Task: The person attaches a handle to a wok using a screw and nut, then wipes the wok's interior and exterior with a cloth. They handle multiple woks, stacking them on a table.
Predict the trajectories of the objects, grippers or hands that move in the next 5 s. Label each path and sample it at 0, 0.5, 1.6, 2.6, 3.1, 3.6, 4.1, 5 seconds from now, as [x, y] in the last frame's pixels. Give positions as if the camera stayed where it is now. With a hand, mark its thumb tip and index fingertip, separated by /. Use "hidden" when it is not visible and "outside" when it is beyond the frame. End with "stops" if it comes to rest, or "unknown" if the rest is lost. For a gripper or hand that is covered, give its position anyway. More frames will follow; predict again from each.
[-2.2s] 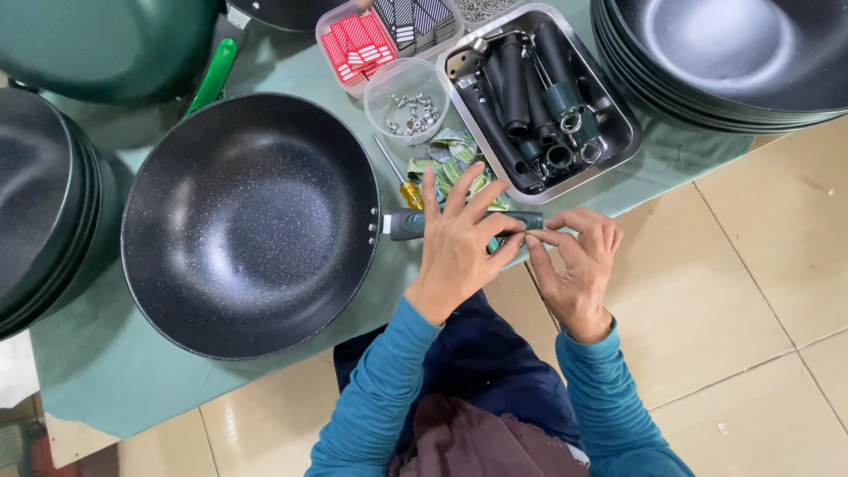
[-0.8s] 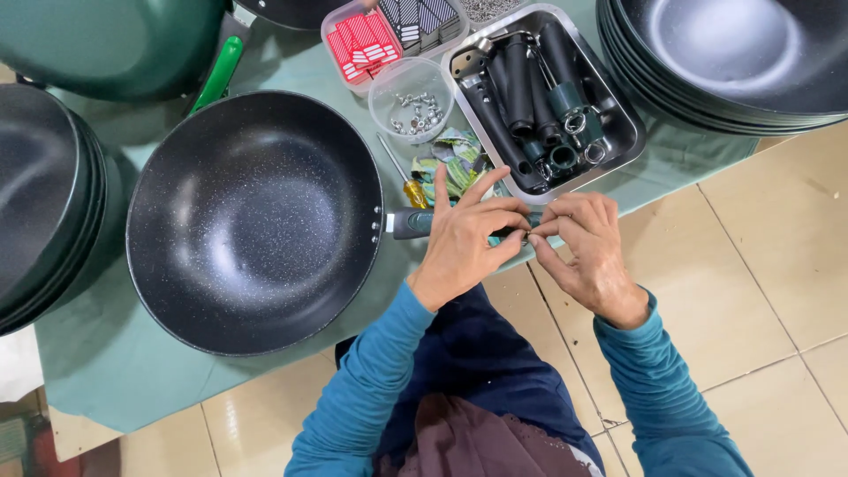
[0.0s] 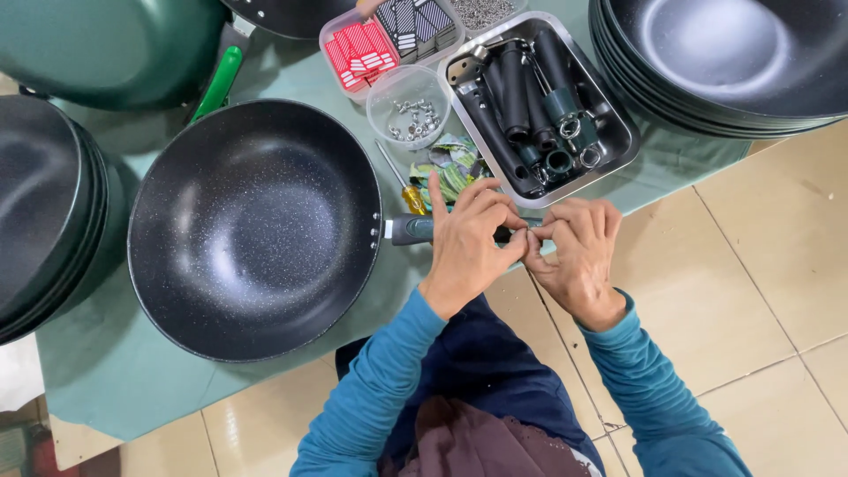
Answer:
black-and-white striped hang tag: [506, 242] [510, 249] [503, 237] [511, 256] [507, 261] [510, 260] [514, 256] [524, 246]
right hand: [529, 230]/[535, 232] [530, 222]/[534, 224] [526, 222]/[533, 228] [531, 219]/[533, 217] [530, 216]/[529, 216] [524, 219]/[527, 216] [528, 223]/[531, 221] [537, 233]/[533, 222]

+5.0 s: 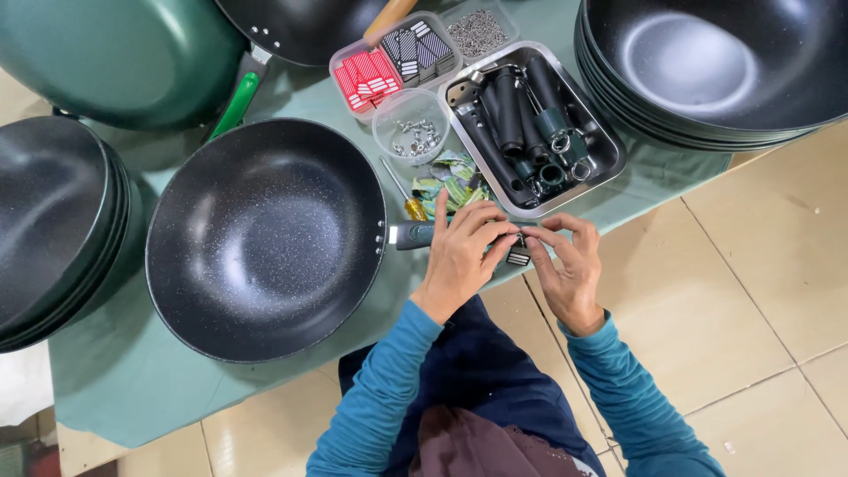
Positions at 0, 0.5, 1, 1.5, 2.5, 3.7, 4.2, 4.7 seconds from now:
green patterned cloth: [454, 184] [454, 184] [454, 184] [468, 263] [463, 252] [510, 251] [500, 245] [510, 245]
left hand: [516, 232]/[513, 227] [460, 277]/[469, 272] [446, 266]/[443, 246] [444, 257]/[442, 232] [379, 242]/[411, 231] [381, 239]/[418, 233] [390, 241]/[415, 245] [387, 238]/[417, 238]
right hand: [528, 237]/[524, 227] [489, 282]/[481, 273] [461, 253]/[454, 228] [474, 295]/[469, 282] [384, 254]/[381, 227] [474, 257]/[443, 221] [423, 238]/[396, 213] [449, 236]/[423, 218]

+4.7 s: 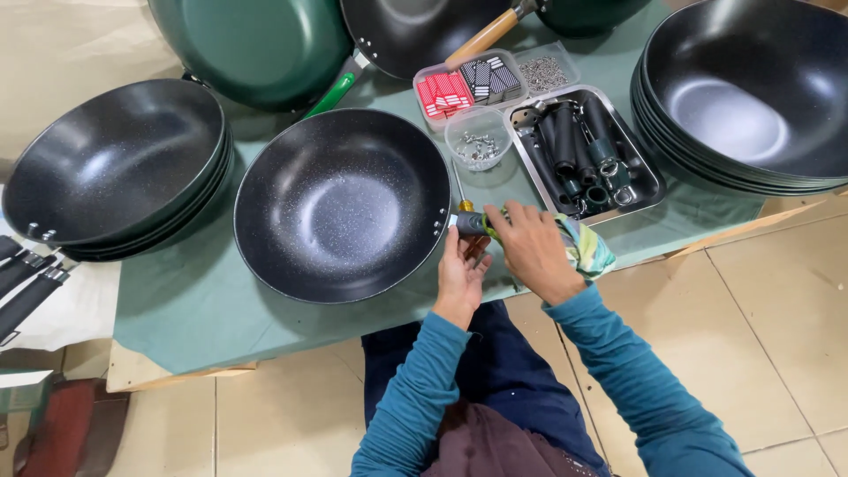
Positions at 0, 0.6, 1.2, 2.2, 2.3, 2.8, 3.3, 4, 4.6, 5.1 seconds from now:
green patterned cloth: [562, 242] [566, 243] [561, 208] [502, 223] [507, 220] [435, 194] [340, 226] [322, 238] [333, 197] [368, 229]
black-and-white striped hang tag: [570, 257] [570, 257] [570, 257] [570, 257] [570, 257] [577, 246] [555, 223] [532, 211] [521, 218] [506, 204]
left hand: [450, 222]/[474, 229] [448, 223]/[473, 232] [413, 248]/[447, 240] [462, 258]/[480, 255] [430, 264]/[449, 250] [249, 233]/[235, 222] [240, 242]/[230, 228] [229, 245]/[233, 236] [225, 246]/[234, 236] [194, 255]/[227, 232]
right hand: [509, 225]/[490, 204] [513, 227]/[496, 210] [584, 195]/[596, 165] [454, 219]/[446, 193] [458, 219]/[447, 192] [441, 195]/[419, 165] [320, 239]/[318, 193] [308, 291]/[299, 258] [300, 241]/[300, 208] [352, 276]/[340, 250]

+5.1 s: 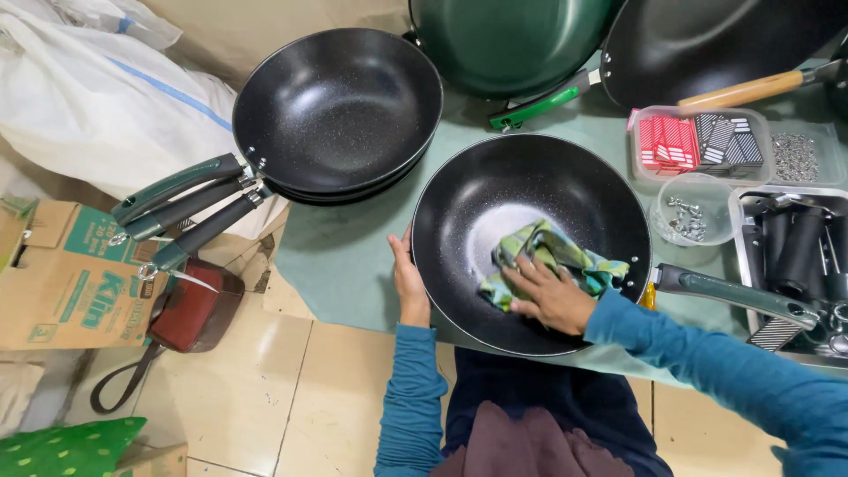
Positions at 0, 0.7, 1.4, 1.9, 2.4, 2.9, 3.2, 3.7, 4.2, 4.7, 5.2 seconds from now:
black speckled wok with dark green handle: [531, 245] [528, 242] [530, 246] [527, 249] [531, 246] [524, 261] [520, 275] [520, 287] [516, 303] [531, 296] [527, 289]
green patterned cloth: [546, 262] [541, 285] [432, 223] [535, 141] [572, 219] [489, 308] [495, 338] [531, 366] [559, 372] [610, 336] [617, 345]
black-and-white striped hang tag: [775, 334] [772, 338] [778, 342] [780, 337] [793, 350] [803, 329] [807, 284] [792, 256] [738, 189] [642, 102] [610, 69]
left hand: [388, 238]/[415, 219] [392, 239]/[412, 221] [380, 244]/[402, 230] [415, 246]/[407, 229] [419, 246]/[410, 228] [420, 277]/[404, 259] [428, 313]/[403, 297] [422, 317]/[403, 302] [428, 333]/[410, 302] [463, 382]/[442, 340] [492, 390]/[458, 355]
right hand: [512, 304]/[503, 269] [516, 330]/[498, 304] [415, 264]/[408, 249] [514, 154]/[504, 131] [562, 245]/[553, 222] [482, 345]/[463, 322] [486, 372]/[469, 342] [529, 392]/[507, 377] [558, 402]/[537, 393] [609, 366]/[596, 348] [623, 392]/[605, 347]

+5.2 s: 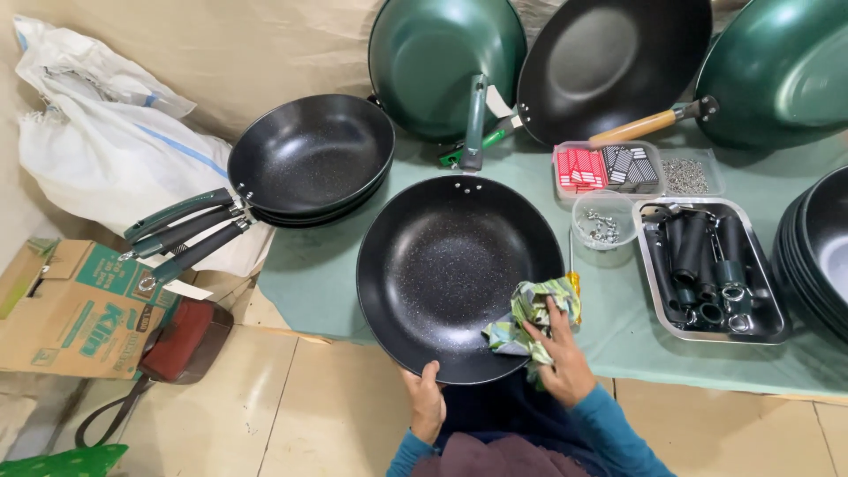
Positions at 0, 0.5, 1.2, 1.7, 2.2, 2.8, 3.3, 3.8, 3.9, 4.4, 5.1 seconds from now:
black speckled wok with dark green handle: [460, 278] [466, 274] [464, 300] [467, 295] [462, 272] [470, 257] [471, 243] stops
green patterned cloth: [534, 319] [543, 305] [543, 276] [536, 246] [537, 257] [525, 214] [479, 216] [520, 221] [517, 204] [438, 283] [403, 276]
black-and-white striped hang tag: [497, 102] [479, 103] [388, 154] [301, 186] [271, 229] hidden hidden hidden hidden hidden hidden
left hand: [435, 368]/[407, 341] [451, 365]/[430, 348] [376, 279]/[369, 260] [379, 311]/[365, 292] [401, 335]/[378, 321] [448, 323]/[436, 309] [453, 311]/[434, 299] [424, 306]/[420, 294] [427, 307]/[421, 295] [412, 307]/[404, 295] [325, 293]/[328, 288]
right hand: [543, 360]/[524, 320] [536, 327]/[568, 300] [545, 294]/[568, 259] [546, 261]/[549, 219] [547, 275]/[563, 235] [543, 234]/[524, 190] [426, 248]/[434, 214] [504, 272]/[491, 244] [489, 251]/[486, 219] [447, 256]/[420, 245] [406, 278]/[396, 255]

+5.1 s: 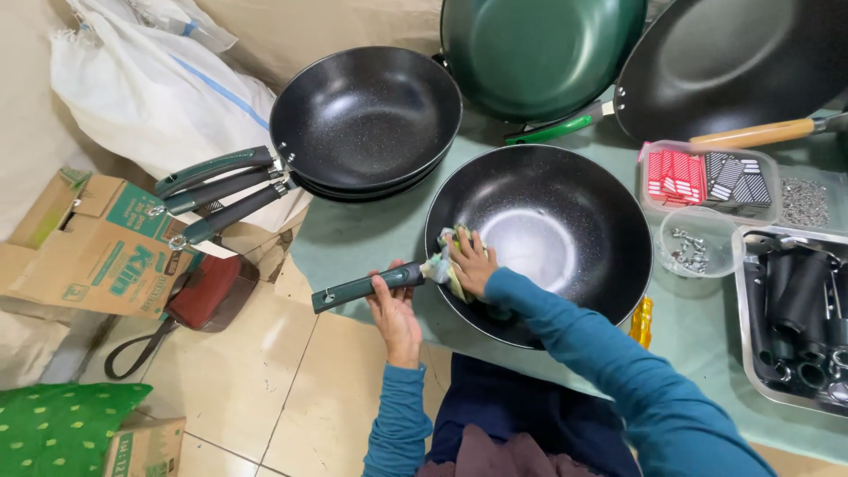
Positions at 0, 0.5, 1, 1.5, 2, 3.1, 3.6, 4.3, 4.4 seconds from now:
green patterned cloth: [449, 262] [436, 297] [556, 325] [480, 280] [577, 223] [532, 183] [559, 293] [510, 371] [515, 363]
black-and-white striped hang tag: hidden hidden hidden hidden hidden [345, 285] [345, 294] [333, 310] [331, 311]
left hand: [371, 279]/[374, 272] [372, 280]/[372, 275] [368, 285]/[369, 280] [372, 284]/[372, 279] [375, 288]/[376, 279] [376, 289]/[377, 279] [372, 293]/[372, 287] [365, 301]/[367, 297] [364, 304]/[362, 299]
right hand: [452, 265]/[445, 238] [443, 295]/[443, 266] [545, 323]/[534, 298] [455, 280]/[459, 245] [565, 220]/[548, 190] [544, 160]/[544, 133] [577, 287]/[566, 266] [509, 364]/[483, 342] [512, 351]/[493, 328]

